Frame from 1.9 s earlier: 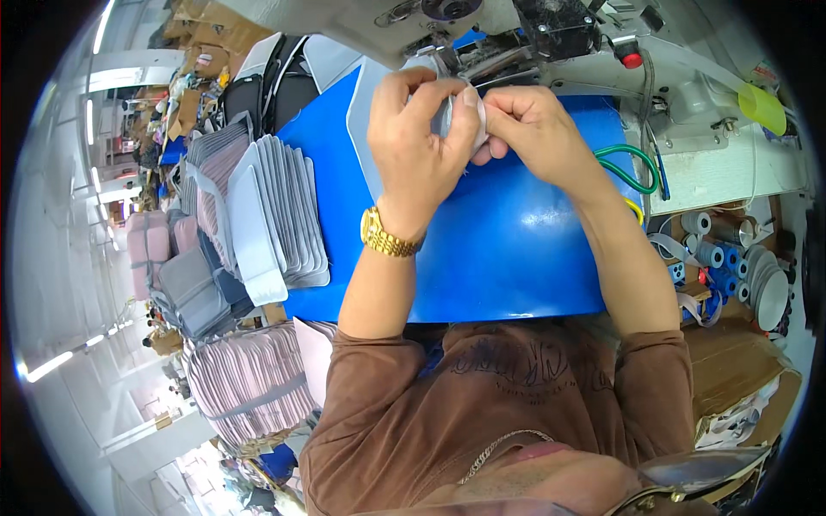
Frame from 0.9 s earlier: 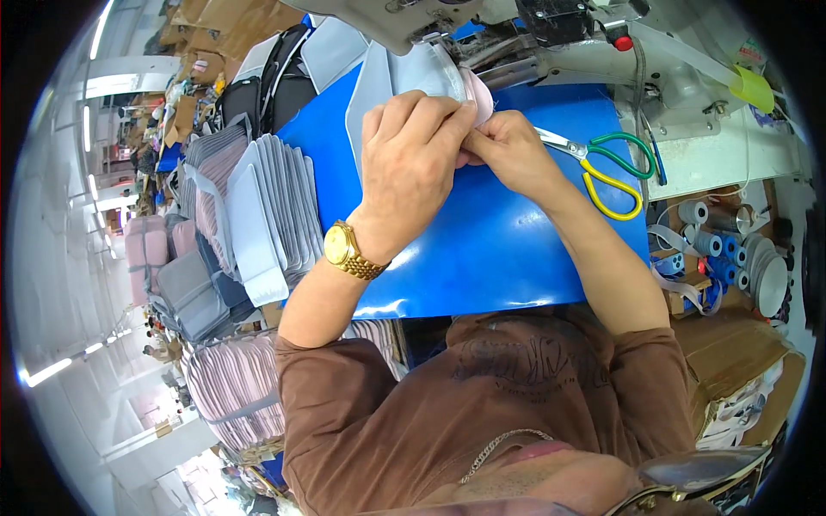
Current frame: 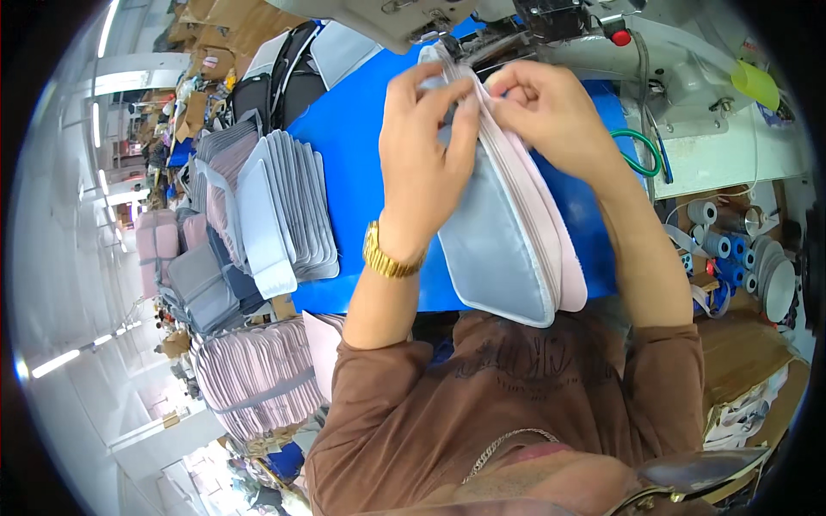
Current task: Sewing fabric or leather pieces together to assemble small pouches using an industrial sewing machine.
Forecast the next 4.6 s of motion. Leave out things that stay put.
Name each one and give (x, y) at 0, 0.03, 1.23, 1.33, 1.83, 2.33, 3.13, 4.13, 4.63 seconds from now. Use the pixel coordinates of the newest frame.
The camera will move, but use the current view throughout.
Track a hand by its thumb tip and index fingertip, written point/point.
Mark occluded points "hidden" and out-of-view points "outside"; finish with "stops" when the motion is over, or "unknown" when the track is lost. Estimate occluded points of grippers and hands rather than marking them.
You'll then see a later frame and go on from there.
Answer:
grey and pink zippered pouch: (501, 206) (502, 206) (461, 129) (456, 116) (446, 86) (433, 86) (413, 86) (455, 164) (456, 150)
left hand: (481, 115)/(471, 90) (488, 131)/(474, 100) (484, 173)/(500, 149) (477, 157)/(494, 134) (467, 92)/(474, 73) (436, 120)/(429, 103) (451, 137)/(465, 106) (468, 103)/(466, 86) (495, 128)/(480, 104)
right hand: (487, 108)/(495, 107) (491, 115)/(495, 106) (492, 120)/(475, 84) (491, 120)/(474, 86) (477, 101)/(470, 86) (464, 136)/(444, 119) (447, 122)/(436, 154) (487, 125)/(518, 135) (512, 135)/(531, 135)

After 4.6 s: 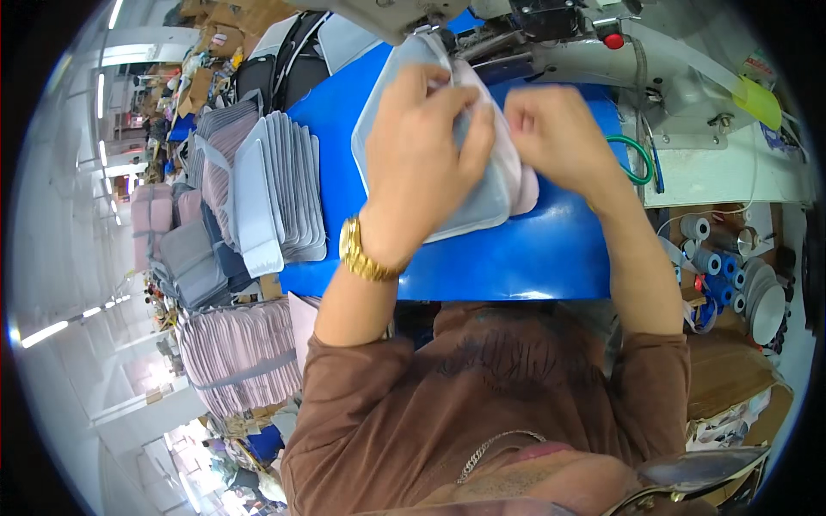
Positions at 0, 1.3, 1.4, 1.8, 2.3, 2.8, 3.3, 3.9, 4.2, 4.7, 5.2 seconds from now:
grey and pink zippered pouch: (445, 142) (408, 85) (412, 85) (412, 100) (405, 99) (415, 170) (467, 195) (478, 174) (481, 163) (464, 140) (456, 114)
left hand: (484, 123)/(472, 98) (434, 102)/(420, 102) (442, 106)/(426, 105) (439, 116)/(448, 67) (454, 107)/(463, 87) (467, 76)/(464, 67) (443, 68)/(436, 43) (427, 37)/(435, 26) (410, 37)/(407, 27) (479, 136)/(462, 164) (448, 57)/(446, 89)
right hand: (503, 131)/(522, 133) (459, 106)/(473, 125) (452, 122)/(454, 137) (448, 121)/(427, 144) (447, 106)/(429, 136) (460, 96)/(452, 127) (473, 117)/(499, 147) (525, 87)/(544, 122) (585, 53)/(586, 73) (486, 132)/(480, 92) (476, 93)/(470, 71)

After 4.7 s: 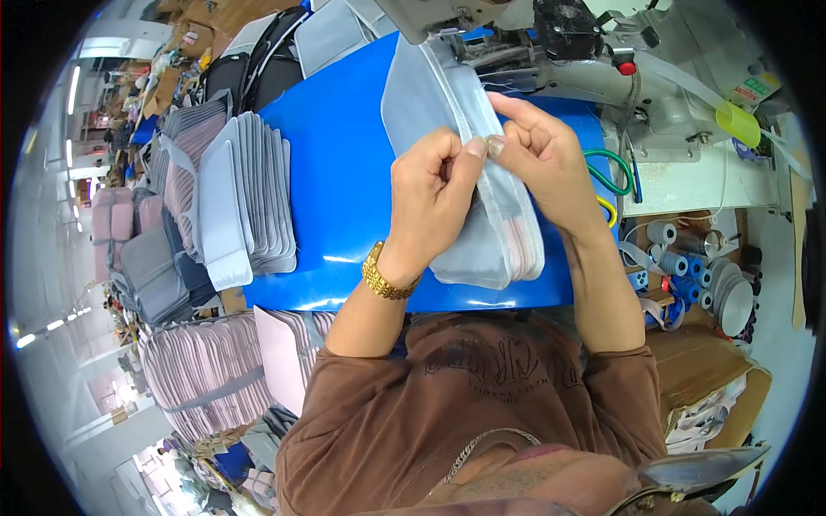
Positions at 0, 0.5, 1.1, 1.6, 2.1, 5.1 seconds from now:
grey and pink zippered pouch: (462, 148) (452, 121) (422, 84) (421, 80) (395, 91) hidden
left hand: (479, 146)/(458, 173) (451, 63)/(442, 96) (475, 71)/(456, 99) (477, 74)/(460, 99) (454, 91)/(442, 106) (286, 267)/(278, 261)
right hand: (486, 142)/(478, 101) (477, 102)/(469, 80) unknown

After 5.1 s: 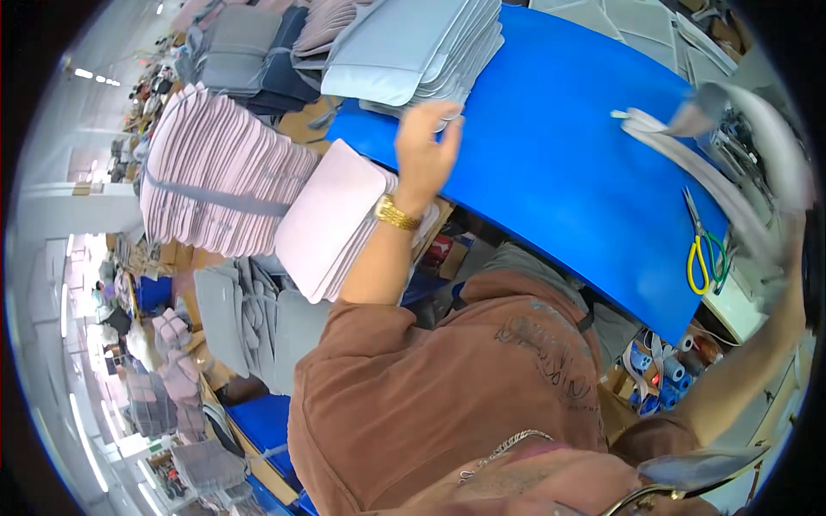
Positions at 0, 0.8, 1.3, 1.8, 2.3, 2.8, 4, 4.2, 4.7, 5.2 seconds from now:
grey fabric panel: (394, 45) (518, 206) (501, 228) (500, 226) (504, 225) (559, 187) (602, 160) (603, 133) (622, 115) (633, 92)
pink zipper strip: (749, 148) (632, 240) (594, 247) (590, 251) (593, 240) (664, 184) hidden hidden (695, 175) (697, 172)
left hand: (458, 121)/(458, 109) (596, 254)/(604, 244) (586, 241)/(586, 232) (585, 240)/(584, 231) (583, 222)/(579, 207) (652, 146)/(647, 141) (691, 95)/(704, 89) (694, 82)/(703, 75) (685, 89)/(687, 74) (661, 112)/(700, 130)
right hand: (751, 202)/(755, 166) (594, 263)/(595, 247) (585, 271)/(594, 252) (581, 269)/(580, 262) (591, 262)/(588, 255) (662, 236)/(658, 230) (711, 206)/(701, 196) (708, 187)/(698, 176) (710, 153)/(700, 143) (702, 163)/(691, 162)

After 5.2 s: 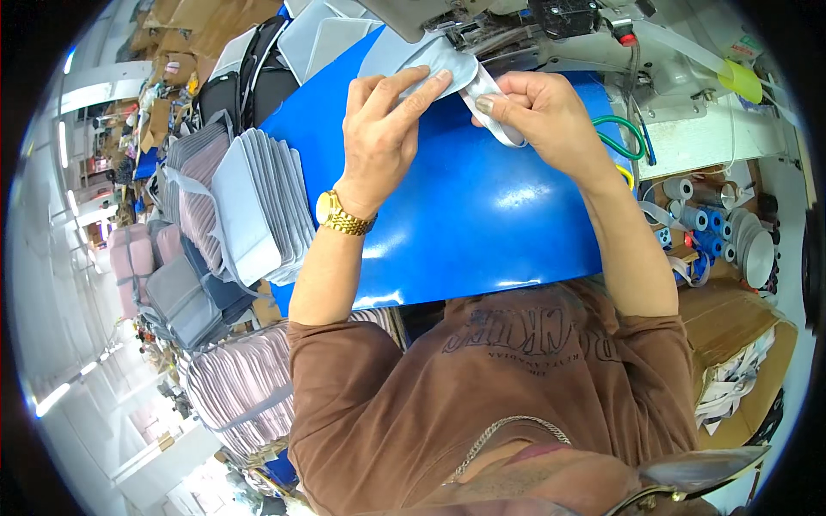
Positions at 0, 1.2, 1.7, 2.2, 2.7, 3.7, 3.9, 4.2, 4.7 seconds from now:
grey fabric panel: (413, 64) (448, 153) (431, 131) (395, 91) (361, 158) (450, 174) (437, 154) (414, 118) (367, 78)
pink zipper strip: (493, 114) (506, 105) (497, 87) (498, 118) (491, 106) hidden hidden hidden (485, 122)
left hand: (405, 107)/(446, 75) (500, 143)/(488, 96) (458, 208)/(495, 180) (421, 122)/(472, 99) (443, 98)/(465, 69) (501, 293)/(543, 267) (483, 265)/(530, 234) (457, 209)/(508, 178) (418, 122)/(472, 98)
right hand: (485, 102)/(480, 109) (487, 114)/(483, 82) (488, 93)/(470, 80) (486, 90)/(467, 77) (485, 91)/(469, 77) (481, 88)/(457, 77) stops

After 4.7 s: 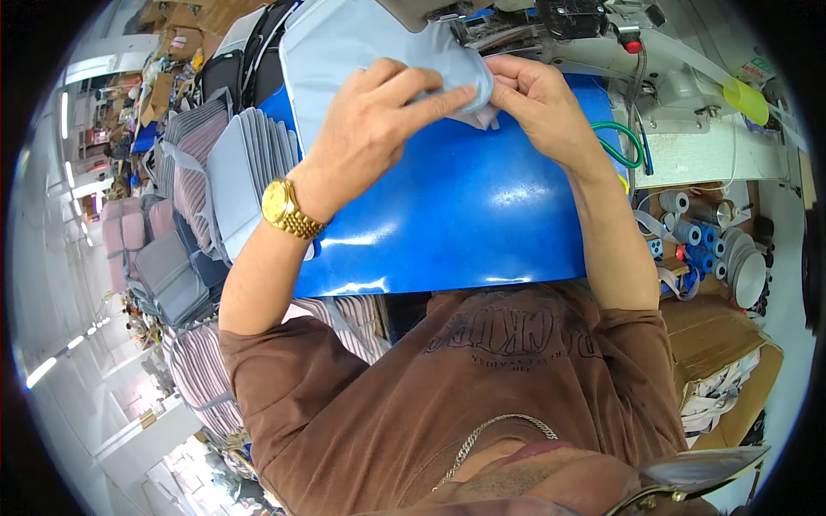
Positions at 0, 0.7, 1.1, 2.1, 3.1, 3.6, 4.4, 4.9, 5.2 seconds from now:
grey fabric panel: (368, 64) (438, 164) (440, 140) (440, 100) (451, 202) (458, 161) (447, 154) (421, 134) (392, 99)
pink zipper strip: (483, 116) (520, 158) (496, 109) (499, 175) (496, 131) (494, 109) hidden hidden hidden
left hand: (414, 111)/(471, 91) (477, 97)/(468, 63) (478, 222)/(488, 185) (435, 169)/(486, 144) (461, 83)/(468, 65) (393, 148)/(372, 120) (396, 185)/(407, 175) (364, 170)/(368, 158) (334, 128)/(339, 118)
right hand: (483, 81)/(460, 72) (481, 75)/(476, 73) (500, 133)/(495, 137) (520, 167)/(493, 147) (472, 73)/(488, 96) (507, 188)/(533, 207) (596, 67)/(612, 94) (513, 147)/(541, 173) (497, 88)/(504, 118)

